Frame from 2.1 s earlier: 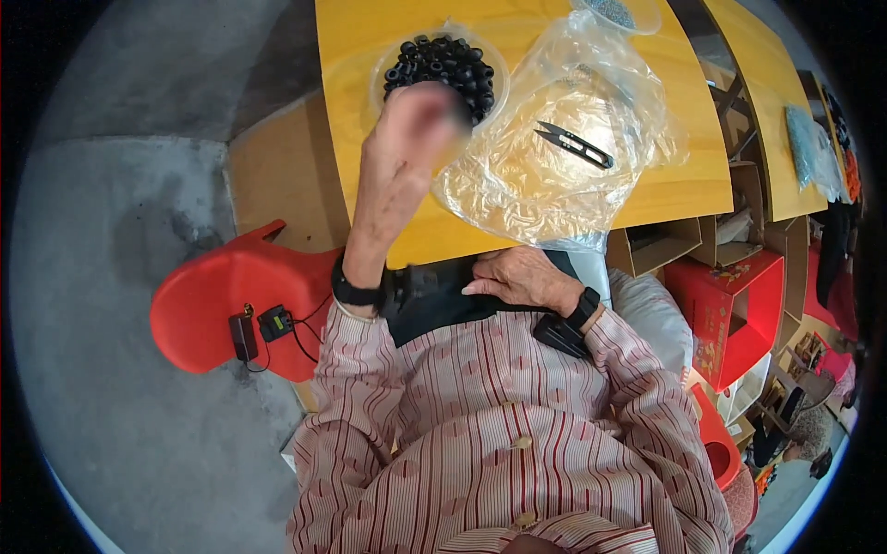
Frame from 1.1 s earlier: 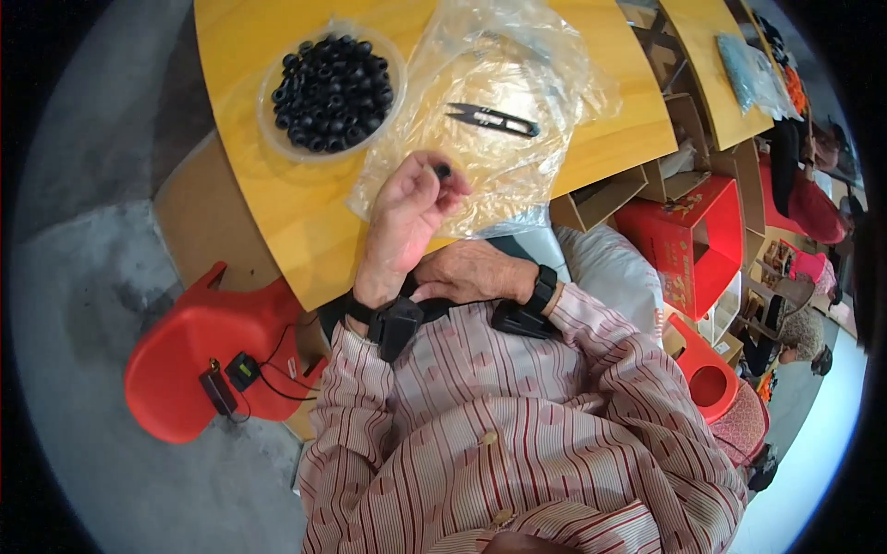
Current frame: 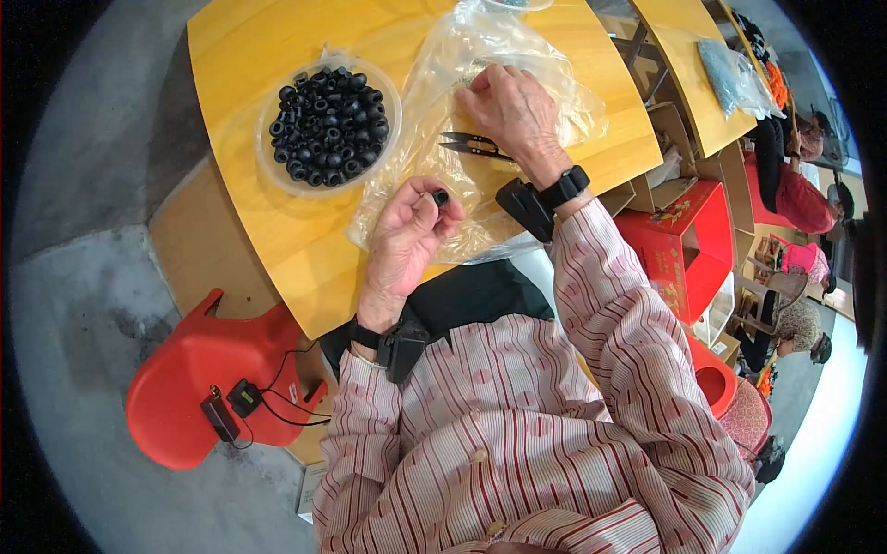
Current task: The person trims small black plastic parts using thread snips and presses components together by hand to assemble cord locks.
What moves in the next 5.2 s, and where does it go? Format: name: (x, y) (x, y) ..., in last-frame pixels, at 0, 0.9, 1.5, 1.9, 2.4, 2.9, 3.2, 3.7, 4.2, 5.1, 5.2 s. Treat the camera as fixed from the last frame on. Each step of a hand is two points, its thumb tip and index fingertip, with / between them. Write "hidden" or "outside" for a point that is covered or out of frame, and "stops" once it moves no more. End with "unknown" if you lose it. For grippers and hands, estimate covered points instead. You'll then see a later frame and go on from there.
black round cord lock body: (441, 198) (439, 195) (441, 195) (440, 190) (445, 194) (447, 192) (452, 198) (454, 190) (458, 191) (455, 192) (450, 191)
small black cord lock plunger: hidden hidden hidden hidden hidden hidden hidden hidden (346, 69) (385, 111) (419, 127)
tiny metal spring: hidden (482, 107) (485, 117) (458, 180) (447, 194) hidden hidden hidden hidden hidden (448, 189)
left hand: (429, 203)/(438, 188) (427, 200)/(440, 185) (428, 198)/(441, 186) (427, 194)/(441, 178) (433, 197)/(443, 181) (431, 192)/(445, 179) (447, 203)/(458, 186) (452, 198)/(458, 181) (454, 200)/(461, 181) (454, 201)/(458, 182) (446, 201)/(452, 180)
right hand: (472, 91)/(486, 86) (489, 110)/(494, 103) (497, 123)/(496, 113) (474, 187)/(477, 176) (478, 206)/(463, 185) (479, 213)/(455, 187) (486, 208)/(458, 186) (397, 106)/(402, 96) (361, 68)/(356, 56) (396, 110)/(388, 98) (426, 126)/(418, 116)

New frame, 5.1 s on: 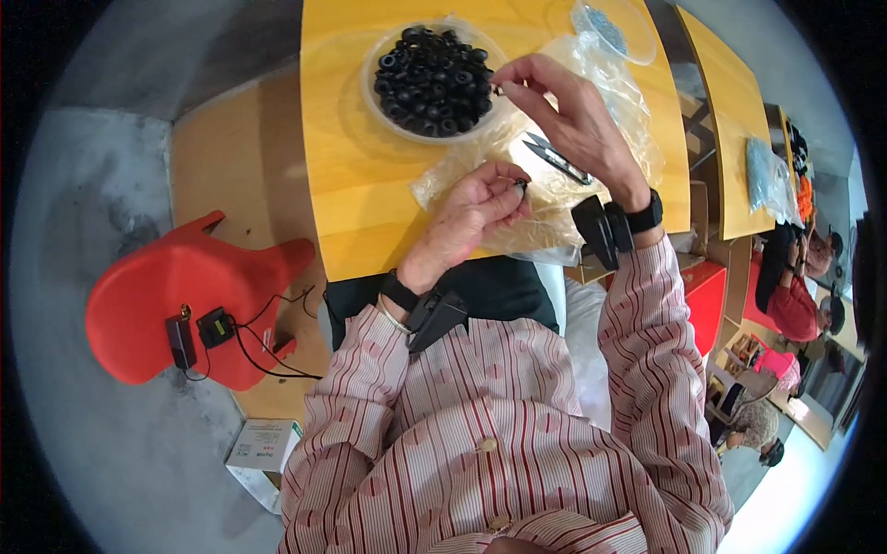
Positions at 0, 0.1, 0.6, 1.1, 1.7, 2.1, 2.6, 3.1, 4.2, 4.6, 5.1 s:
small black cord lock plunger: (498, 90) (521, 116) (538, 181) (535, 186) (535, 188) (532, 190) (536, 191) (534, 198) (529, 211) stops
left hand: (520, 194)/(526, 180) (514, 191)/(522, 176) (514, 195)/(520, 174) (512, 202)/(521, 180) (518, 203)/(522, 181) (518, 202)/(523, 181) (520, 205)/(523, 182) (524, 215)/(528, 190) (519, 210)/(533, 192) (520, 203)/(537, 187) (520, 198)/(523, 182)
right hand: (510, 93)/(503, 81) (530, 118)/(521, 107) (543, 180)/(535, 173) (539, 187)/(534, 179) (538, 190)/(535, 182) (539, 193)/(535, 184) (537, 197)/(540, 184) (540, 202)/(541, 193) (523, 219)/(532, 209) stops

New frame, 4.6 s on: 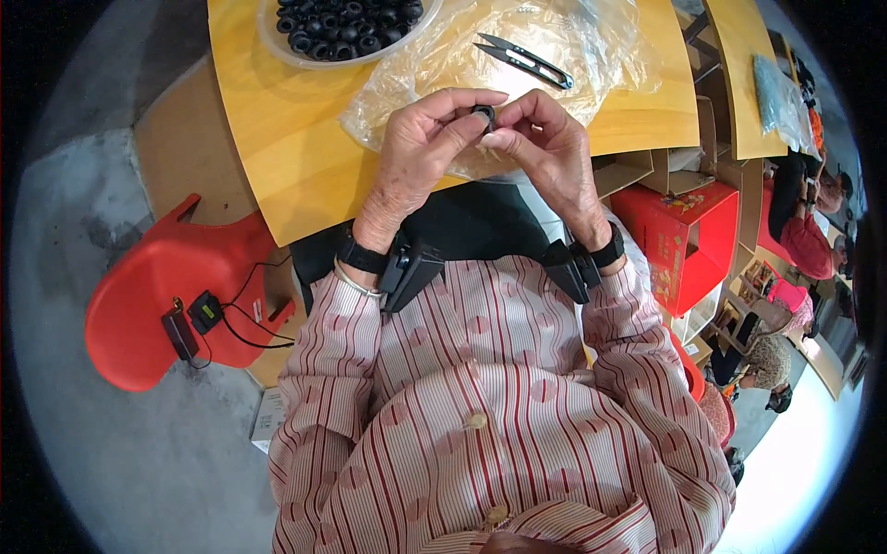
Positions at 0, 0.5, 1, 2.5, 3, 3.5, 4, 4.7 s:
black round cord lock body: (482, 116) (480, 113) (475, 114) (484, 124) (485, 126) (485, 128) (494, 130) (500, 141)
small black cord lock plunger: (491, 126) (490, 124) (481, 127) hidden hidden hidden (495, 144) (496, 154)
left hand: (480, 122)/(500, 101) (478, 117)/(480, 97) (472, 117)/(477, 100) (484, 134)/(485, 83) (487, 135)/(486, 84) (484, 136)/(490, 91) (507, 162)/(506, 101) (508, 180)/(514, 115)
right hand: (485, 138)/(498, 126) (488, 136)/(501, 125) (476, 141)/(495, 126) (485, 153)/(506, 111) (481, 156)/(510, 118) (482, 155)/(511, 120) (492, 162)/(502, 125) (495, 175)/(502, 141)

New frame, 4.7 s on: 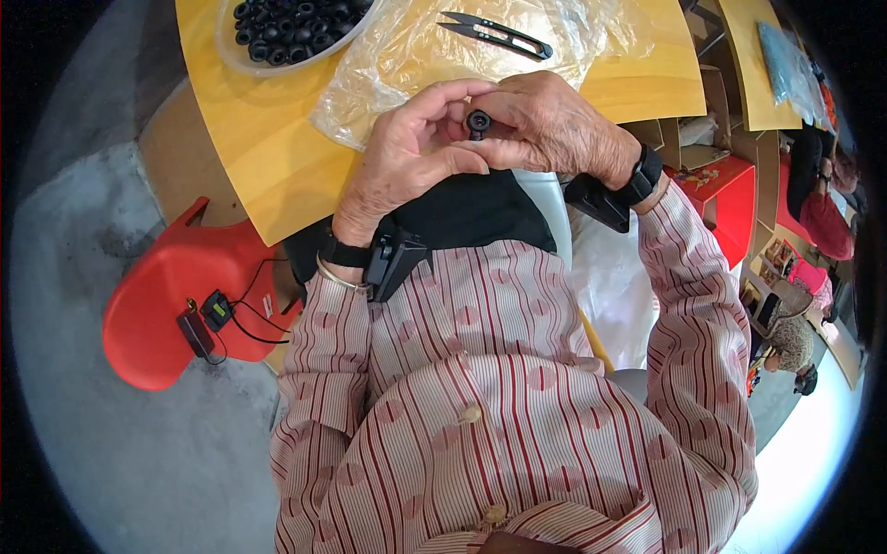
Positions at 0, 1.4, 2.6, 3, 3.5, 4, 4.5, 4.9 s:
black round cord lock body: (478, 120) hidden (477, 129) (486, 137) (483, 148) (483, 157) (480, 155) hidden
small black cord lock plunger: (475, 134) hidden hidden (479, 149) (479, 161) hidden hidden hidden
left hand: (489, 161)/(490, 91) (475, 132)/(473, 93) (468, 135)/(482, 101) (479, 190)/(487, 108) (486, 192)/(485, 121) (481, 191)/(481, 129) (476, 195)/(482, 128) (472, 168)/(495, 148)
right hand: (475, 157)/(484, 120) (465, 157)/(500, 112) (464, 158)/(506, 130) (464, 175)/(504, 145) (461, 190)/(499, 151) (459, 199)/(499, 159) (455, 198)/(490, 156) (466, 181)/(486, 193)

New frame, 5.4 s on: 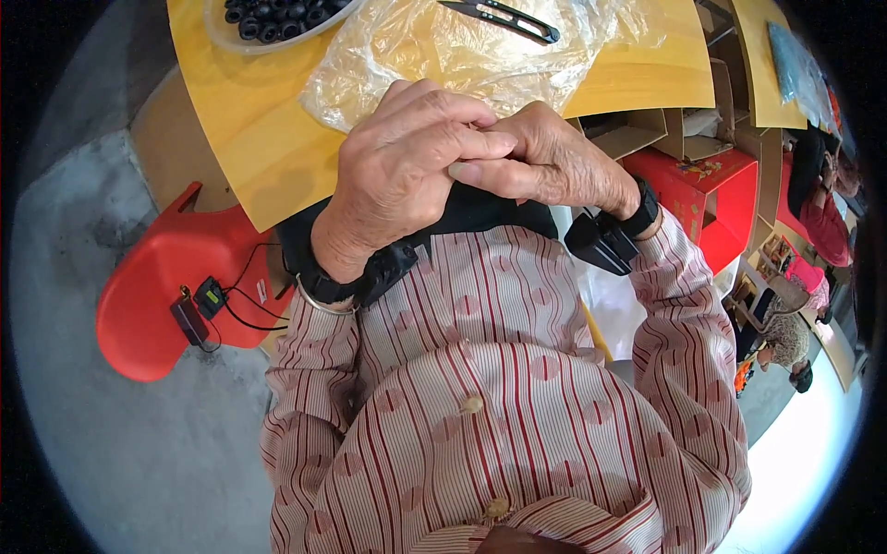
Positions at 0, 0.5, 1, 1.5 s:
left hand: (457, 149)/(493, 138) (476, 168)/(491, 151) (474, 142)/(495, 127) (566, 220)/(575, 203)
right hand: (462, 178)/(471, 174) (464, 193)/(479, 201) (474, 152)/(499, 193) (600, 194)/(606, 214)

